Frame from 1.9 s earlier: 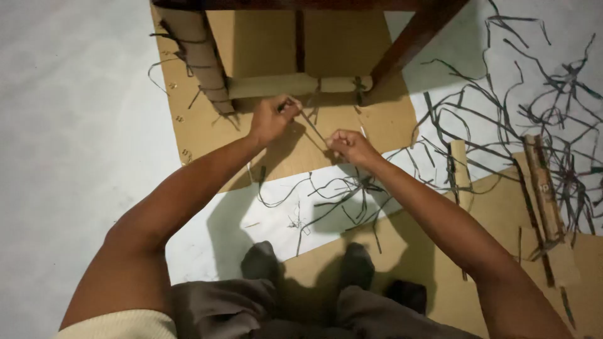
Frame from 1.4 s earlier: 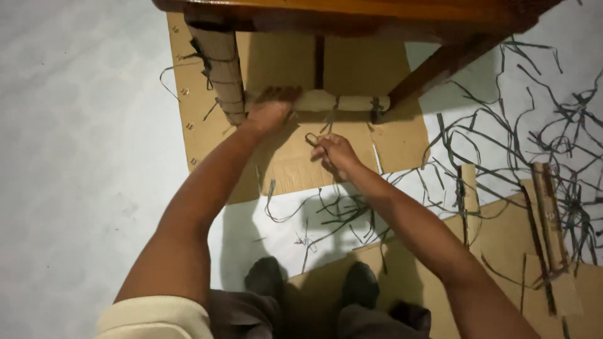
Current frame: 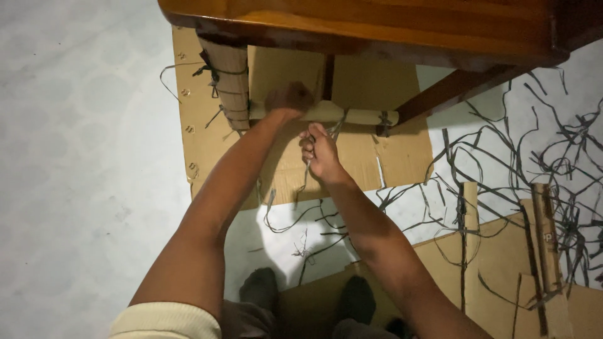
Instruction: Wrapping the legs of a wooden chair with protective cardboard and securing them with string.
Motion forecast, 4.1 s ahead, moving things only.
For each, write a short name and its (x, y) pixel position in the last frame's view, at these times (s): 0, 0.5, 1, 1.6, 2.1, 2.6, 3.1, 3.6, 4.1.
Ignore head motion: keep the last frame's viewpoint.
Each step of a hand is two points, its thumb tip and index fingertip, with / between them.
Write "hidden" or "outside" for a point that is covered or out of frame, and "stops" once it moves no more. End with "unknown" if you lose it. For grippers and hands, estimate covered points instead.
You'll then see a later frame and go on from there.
dark string piece: (309, 155) (319, 113) (318, 105) (315, 106) (316, 114) (320, 114) (315, 113) stops
left hand: (308, 97)/(302, 104) (313, 96)/(312, 92) (310, 103)/(316, 102) (314, 109)/(309, 94) (309, 112)/(308, 88) (319, 99)/(311, 96) (315, 104)/(305, 96) (309, 102)/(314, 102) (310, 107)/(310, 103)
right hand: (313, 126)/(310, 128) (327, 113)/(322, 118) (321, 86)/(333, 100) (346, 84)/(331, 100) (316, 133)/(316, 128) (317, 125)/(311, 127) (314, 135)/(310, 138) (317, 127)/(314, 111) (316, 111)/(319, 108)

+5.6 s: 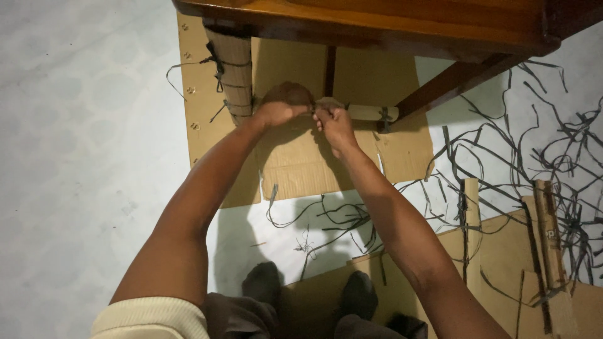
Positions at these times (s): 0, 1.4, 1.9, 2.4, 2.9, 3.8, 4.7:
left hand: (325, 107)/(309, 96) (309, 93)/(309, 88) (318, 104)/(312, 105) (304, 109)/(314, 105) (308, 109)/(312, 108) (308, 105)/(311, 104) (308, 95)/(301, 93)
right hand: (320, 112)/(317, 113) (320, 126)/(317, 125) (317, 113)/(316, 114) (318, 113)/(316, 117) (323, 110)/(319, 106) (315, 104)/(314, 105) (317, 128)/(310, 126)

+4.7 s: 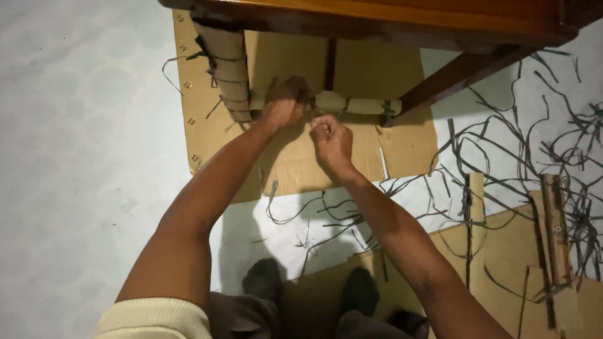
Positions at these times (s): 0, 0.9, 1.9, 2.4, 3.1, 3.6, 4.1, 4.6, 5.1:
dark string piece: hidden (377, 184) (357, 153) (322, 149) (291, 137) (293, 144) (293, 110) (288, 107) (293, 106)
left hand: (308, 95)/(301, 92) (319, 169)/(321, 166) (343, 149)/(345, 151) (296, 133)/(295, 135) (297, 95)/(282, 100) (301, 103)/(295, 103) (301, 92)/(294, 79) (284, 107)/(281, 101) (286, 119)/(290, 114)
right hand: (318, 127)/(311, 126) (381, 170)/(379, 171) (365, 159)/(363, 158) (357, 171)/(353, 161) (299, 142)/(298, 142) (298, 120)/(298, 118) (290, 133)/(285, 132) (297, 118)/(294, 118) (310, 77)/(311, 87)

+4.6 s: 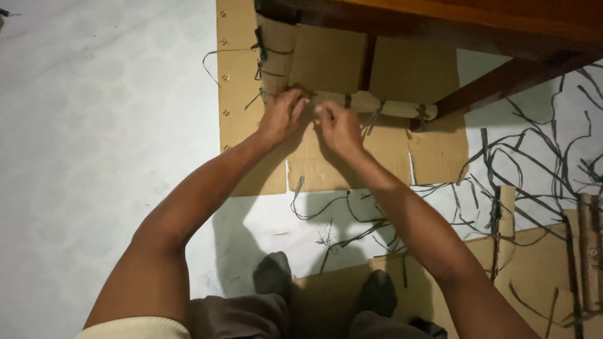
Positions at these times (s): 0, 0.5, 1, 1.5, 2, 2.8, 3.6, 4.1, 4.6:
dark string piece: (312, 102) (317, 100) (318, 105) (321, 124) (317, 114) (312, 112) (312, 105) stops
left hand: (307, 101)/(305, 95) (309, 113)/(313, 109) (321, 94)/(318, 92) (322, 113)/(314, 114) (323, 106)/(315, 114) (322, 107)/(309, 112) (303, 109)/(304, 108) (303, 107)/(306, 102) (304, 108)/(310, 109)
right hand: (320, 113)/(317, 113) (336, 71)/(337, 81) (316, 135)/(312, 134) (319, 122)/(316, 121) (316, 132)/(311, 128) (314, 125)/(313, 120) (318, 111)/(327, 114) (313, 112)/(311, 114) (316, 109)/(315, 111)

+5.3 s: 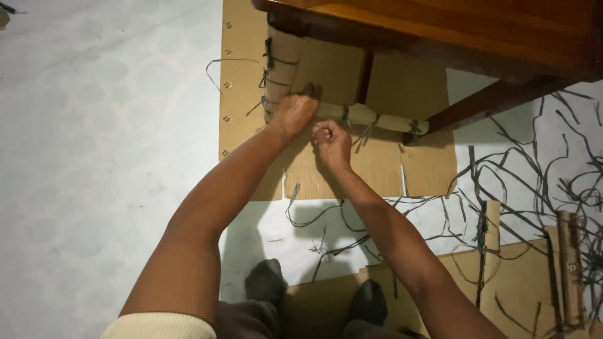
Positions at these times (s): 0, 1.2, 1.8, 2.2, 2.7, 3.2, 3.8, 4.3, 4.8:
dark string piece: (315, 115) (314, 116) (315, 114) (312, 114) (312, 113) (312, 112) (311, 114) (293, 75) (293, 75)
left hand: (314, 100)/(309, 114) (311, 123)/(307, 125) (310, 121)/(304, 122) (300, 117)/(301, 122) (300, 114)/(298, 118) (312, 112)/(306, 114) (306, 118)/(302, 118) (265, 113)/(266, 100) unknown
right hand: (317, 130)/(313, 128) (317, 123)/(313, 128) (324, 121)/(324, 123) (318, 122)/(321, 126) (316, 120)/(321, 127) (313, 115)/(317, 125) (312, 138)/(312, 135) (406, 126)/(402, 123) outside

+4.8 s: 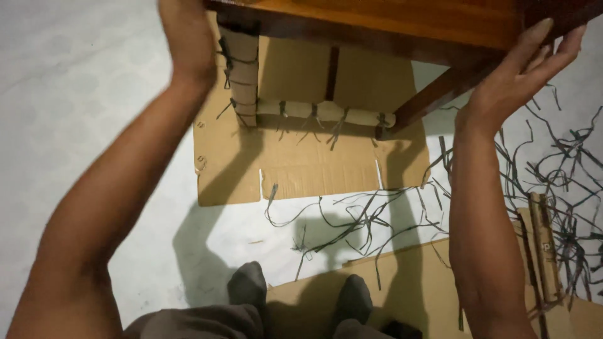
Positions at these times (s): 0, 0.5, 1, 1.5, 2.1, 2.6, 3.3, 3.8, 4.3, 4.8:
wooden chair: (345, 36) (348, 42) (336, 25) (334, 19) (337, 19) (336, 21) (332, 94) stops
flattened cardboard sheet: (309, 102) (309, 107) (296, 87) (292, 76) (296, 77) (290, 76) (281, 118) stops
bunch of folded printed cardboard pieces: (540, 254) (540, 254) (540, 254) (540, 254) (540, 254) (540, 254) (540, 254) (532, 269) (530, 261) (509, 237)
right hand: (538, 40)/(571, 21) (550, 56)/(555, 38) (508, 38)/(496, 11) (475, 18)/(453, 29) (458, 23)/(450, 14) (423, 26)/(424, 8) (467, 209)/(462, 212) (518, 267)/(532, 263) (506, 264)/(524, 262) (513, 258)/(515, 255)

